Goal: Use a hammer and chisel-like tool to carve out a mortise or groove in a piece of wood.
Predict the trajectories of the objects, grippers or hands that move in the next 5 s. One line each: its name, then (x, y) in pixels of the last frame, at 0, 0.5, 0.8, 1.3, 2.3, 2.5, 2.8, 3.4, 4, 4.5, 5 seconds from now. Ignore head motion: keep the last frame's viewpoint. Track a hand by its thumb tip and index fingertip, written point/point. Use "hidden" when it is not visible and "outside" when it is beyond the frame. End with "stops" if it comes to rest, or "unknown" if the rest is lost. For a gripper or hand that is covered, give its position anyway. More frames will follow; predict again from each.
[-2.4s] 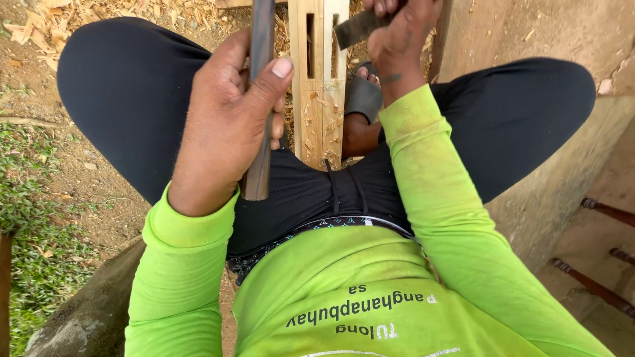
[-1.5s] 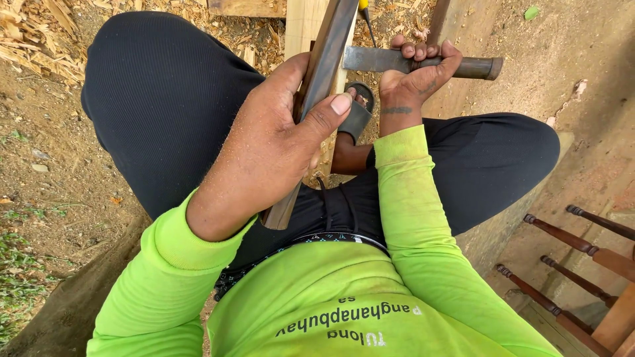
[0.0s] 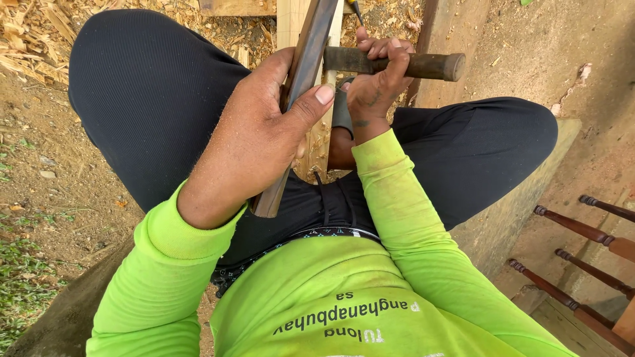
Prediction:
claw hammer: (309, 55) (304, 56) (306, 58) (307, 67) (305, 52) (300, 64) (305, 76) (298, 75) (297, 72) (307, 70) (311, 70)
wide chisel with brown handle: (395, 63) (411, 57) (407, 58) (407, 59) (319, 92) (321, 98) (327, 100) (333, 98) (318, 103) (321, 100) (322, 100)
left hand: (331, 91)/(326, 70) (325, 89)/(315, 74) (329, 92)/(320, 72) (331, 96)/(319, 76) (334, 94)/(314, 64) (325, 114)/(304, 82) (328, 127)/(305, 92) (317, 135)/(299, 87) (312, 122)/(296, 84) (320, 120)/(306, 81) (326, 119)/(309, 79)
right hand: (399, 44)/(390, 54) (412, 37)/(404, 50) (408, 38)/(400, 51) (410, 37)/(401, 52) (315, 108)/(317, 71) (308, 119)/(315, 89) (317, 117)/(326, 90) (327, 107)/(337, 74) (313, 110)/(321, 84) stops

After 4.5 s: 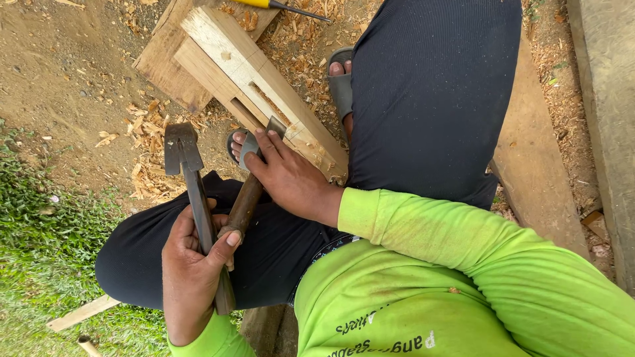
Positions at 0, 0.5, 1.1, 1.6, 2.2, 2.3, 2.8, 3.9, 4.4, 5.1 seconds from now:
claw hammer: (200, 210) (201, 210) (200, 206) (201, 204) (204, 198) (204, 195) (203, 191) (208, 208) (208, 210) (229, 164)
wide chisel with brown handle: (252, 185) (252, 186) (252, 184) (253, 183) (252, 180) (252, 180) (250, 177) (252, 186) (252, 187) (257, 169)
left hand: (237, 233)/(215, 205) (238, 232)/(216, 203) (238, 231)/(216, 202) (239, 231)/(218, 202) (243, 224)/(223, 195) (242, 221)/(223, 194) (237, 218)/(222, 188) (241, 238)/(222, 207) (240, 237)/(220, 204) (268, 201)/(242, 169)
right hand: (268, 175)/(253, 155) (267, 174)/(252, 154) (266, 173)/(250, 152) (263, 171)/(245, 147) (266, 170)/(241, 142) (267, 170)/(241, 141) (265, 172)/(241, 140) (265, 180)/(249, 155) (265, 180)/(246, 154) (252, 179)/(243, 152)

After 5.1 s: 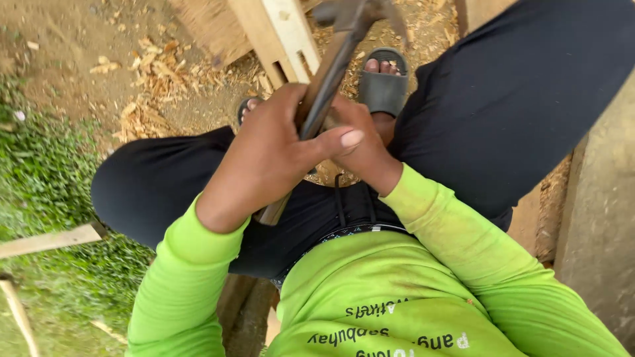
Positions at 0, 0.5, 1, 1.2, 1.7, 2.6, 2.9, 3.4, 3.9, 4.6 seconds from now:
claw hammer: (319, 97) (200, 146) (209, 148) (233, 145) (264, 172) (275, 163) (277, 168) (280, 165) (264, 156) (234, 150)
wide chisel with brown handle: (316, 124) (352, 102) (359, 91) (357, 80) (350, 78) (339, 75) (338, 75) (336, 77) (342, 74) (353, 68)
left hand: (353, 142)/(320, 110) (223, 149)/(203, 127) (233, 160)/(203, 139) (258, 170)/(217, 144) (258, 207)/(230, 158) (271, 205)/(246, 152) (272, 206)/(249, 155) (270, 207)/(254, 154) (263, 203)/(240, 160) (251, 185)/(223, 142)
right hand: (309, 132)/(307, 104) (318, 113)/(315, 102) (317, 102)/(316, 90) (319, 94)/(322, 82) (340, 93)/(336, 84) (326, 95)/(328, 95) (329, 90)/(329, 90) (323, 92)/(323, 92) (329, 78)/(330, 74) (323, 83)/(317, 77)

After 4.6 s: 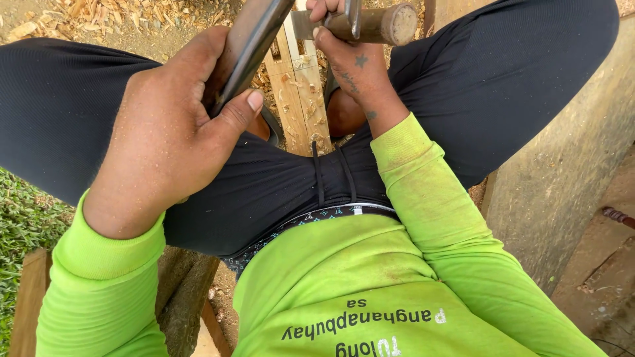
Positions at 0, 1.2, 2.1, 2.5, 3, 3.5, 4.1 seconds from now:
claw hammer: (248, 45) (243, 61) (286, 83) (268, 76) (260, 74) (258, 79) (290, 84)
wide chisel with brown handle: (352, 25) (366, 3) (342, 20) (334, 18) (324, 15) (359, 16) (349, 17)
left hand: (259, 97)/(233, 33) (250, 112)/(227, 79) (272, 142)/(245, 88) (260, 133)/(230, 45) (250, 128)/(220, 62) (251, 135)/(224, 87) (260, 134)/(251, 85)
right hand: (316, 33)/(314, 23) (329, 18)/(327, 3) (307, 35)/(310, 28) (324, 25)/(325, 15) (323, 22)/(323, 14) (316, 26)/(316, 20) (321, 24)/(317, 29)

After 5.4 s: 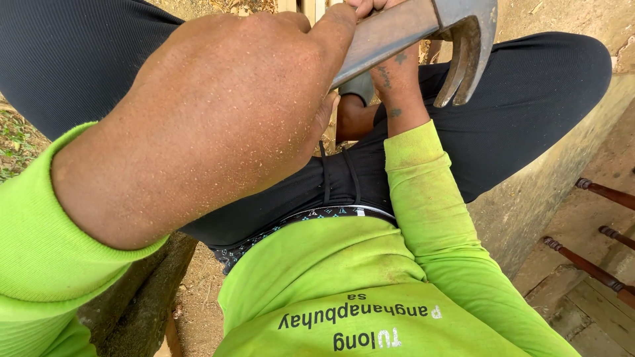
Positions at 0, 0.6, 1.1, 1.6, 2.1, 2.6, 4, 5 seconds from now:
claw hammer: (372, 42) (410, 40) (430, 42) (414, 28) hidden hidden outside outside
wide chisel with brown handle: hidden (420, 9) hidden hidden hidden hidden (416, 14) (392, 15)
left hand: (314, 94)/outside (344, 108)/(353, 22) (356, 92)/(380, 23) (358, 100)/(367, 11) unknown
right hand: (362, 15)/(360, 17) (352, 38)/(363, 10) (354, 34)/(362, 15) (365, 28)/(376, 7) (360, 29)/(367, 9) (364, 21)/(365, 6) outside (352, 6)/outside

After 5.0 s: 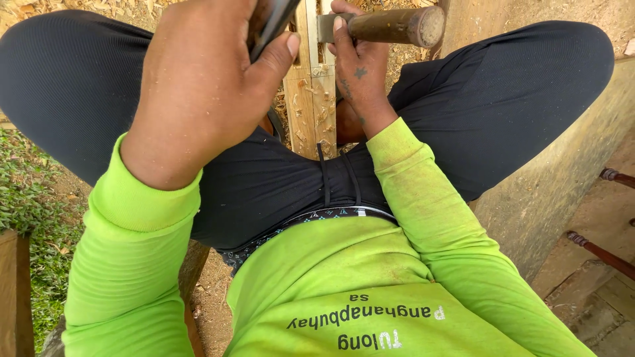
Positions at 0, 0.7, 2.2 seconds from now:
claw hammer: (273, 18) (328, 61) (306, 75)
wide chisel with brown handle: (377, 27) (380, 9) outside
left hand: (295, 43)/(274, 15) (278, 105)/(290, 26) (274, 137)/(265, 80)
right hand: (338, 24)/(335, 6) (333, 44)/(336, 29) (321, 22)/outside

